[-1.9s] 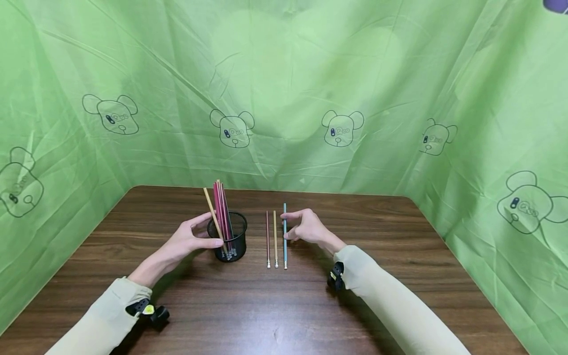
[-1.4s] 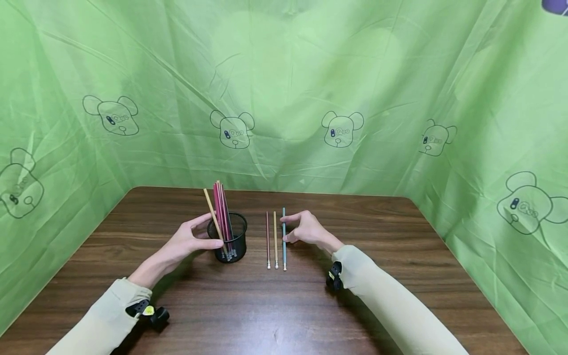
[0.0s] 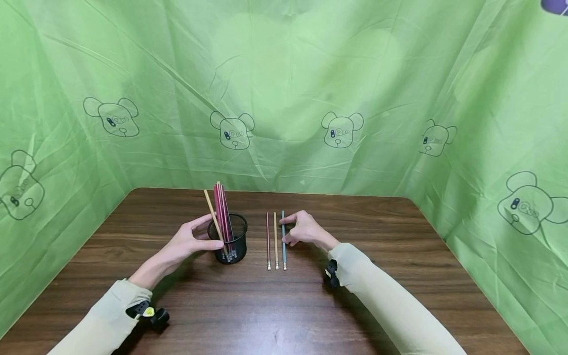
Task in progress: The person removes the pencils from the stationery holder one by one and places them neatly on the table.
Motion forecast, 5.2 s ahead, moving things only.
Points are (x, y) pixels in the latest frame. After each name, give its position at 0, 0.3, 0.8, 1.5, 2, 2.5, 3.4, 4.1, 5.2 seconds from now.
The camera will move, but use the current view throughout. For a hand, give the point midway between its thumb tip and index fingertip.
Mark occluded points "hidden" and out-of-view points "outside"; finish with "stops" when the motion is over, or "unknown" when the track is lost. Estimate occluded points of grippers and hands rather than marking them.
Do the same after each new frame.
right hand: (279, 233) (279, 235) (278, 235) (279, 236) (278, 236) (279, 236) (279, 228) (266, 223) (240, 217)

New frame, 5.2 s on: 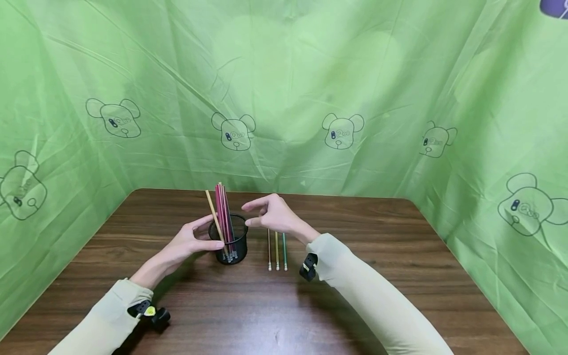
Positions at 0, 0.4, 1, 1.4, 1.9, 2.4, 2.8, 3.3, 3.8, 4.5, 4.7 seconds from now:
black pencil: hidden hidden (228, 216) (227, 219) (228, 219) (234, 222) (233, 221) (237, 214) (243, 205) (248, 192) (251, 191)
right hand: (241, 217) (233, 217) (225, 217) (224, 216) (224, 218) (227, 218) (225, 217) (230, 208) (235, 200) (241, 185) (245, 182)

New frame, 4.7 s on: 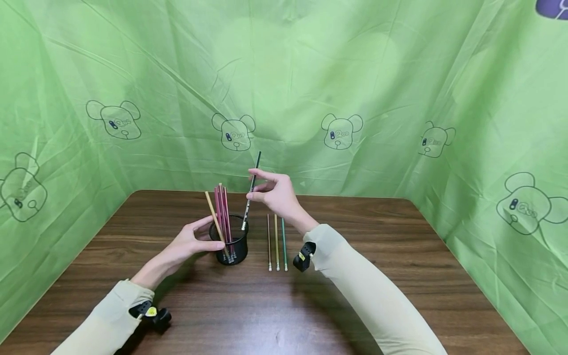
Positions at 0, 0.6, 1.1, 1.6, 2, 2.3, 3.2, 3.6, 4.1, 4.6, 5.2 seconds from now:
black pencil: (251, 190) (271, 200) (284, 212) (293, 219) (296, 228) (295, 234) (293, 238) stops
right hand: (245, 182) (265, 191) (279, 205) (288, 211) (290, 220) (290, 227) (288, 230) (286, 233) stops

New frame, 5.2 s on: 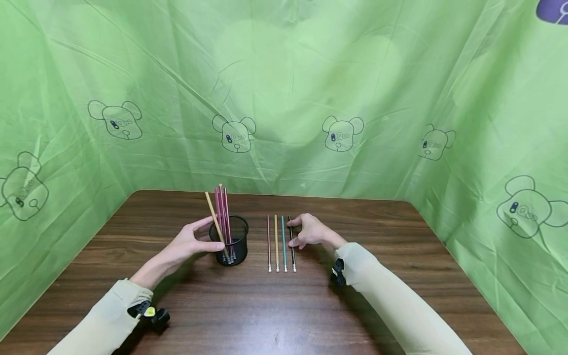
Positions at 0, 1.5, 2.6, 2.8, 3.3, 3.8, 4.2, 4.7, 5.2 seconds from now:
black pencil: (292, 243) (289, 227) stops
right hand: (286, 236) (278, 228) (245, 217) (240, 217) (228, 218) stops

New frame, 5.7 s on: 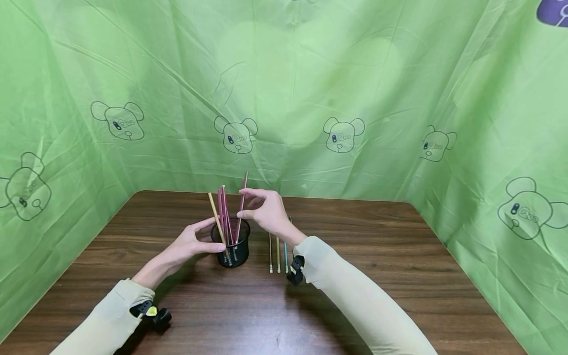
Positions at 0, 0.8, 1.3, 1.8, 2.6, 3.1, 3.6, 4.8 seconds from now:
pink pencil: (241, 208) (254, 195) (264, 193) (278, 203) (296, 220) (301, 230) (302, 236) (301, 240)
right hand: (235, 203) (249, 186) (261, 184) (274, 195) (292, 214) (298, 223) (299, 228) (298, 236)

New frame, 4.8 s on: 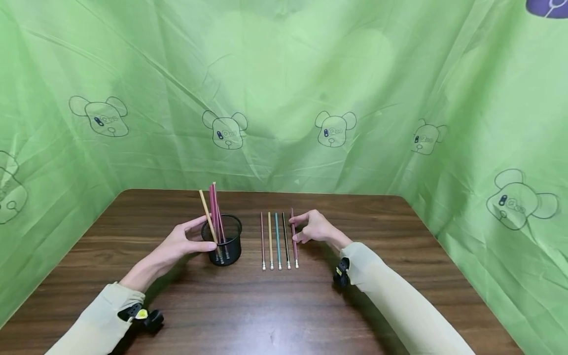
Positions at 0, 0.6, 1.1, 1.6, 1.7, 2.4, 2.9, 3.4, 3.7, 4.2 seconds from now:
right hand: (290, 233) (289, 232) (290, 234) (289, 234) (289, 234) (289, 235) (289, 234) (285, 225) (274, 221) (254, 220)

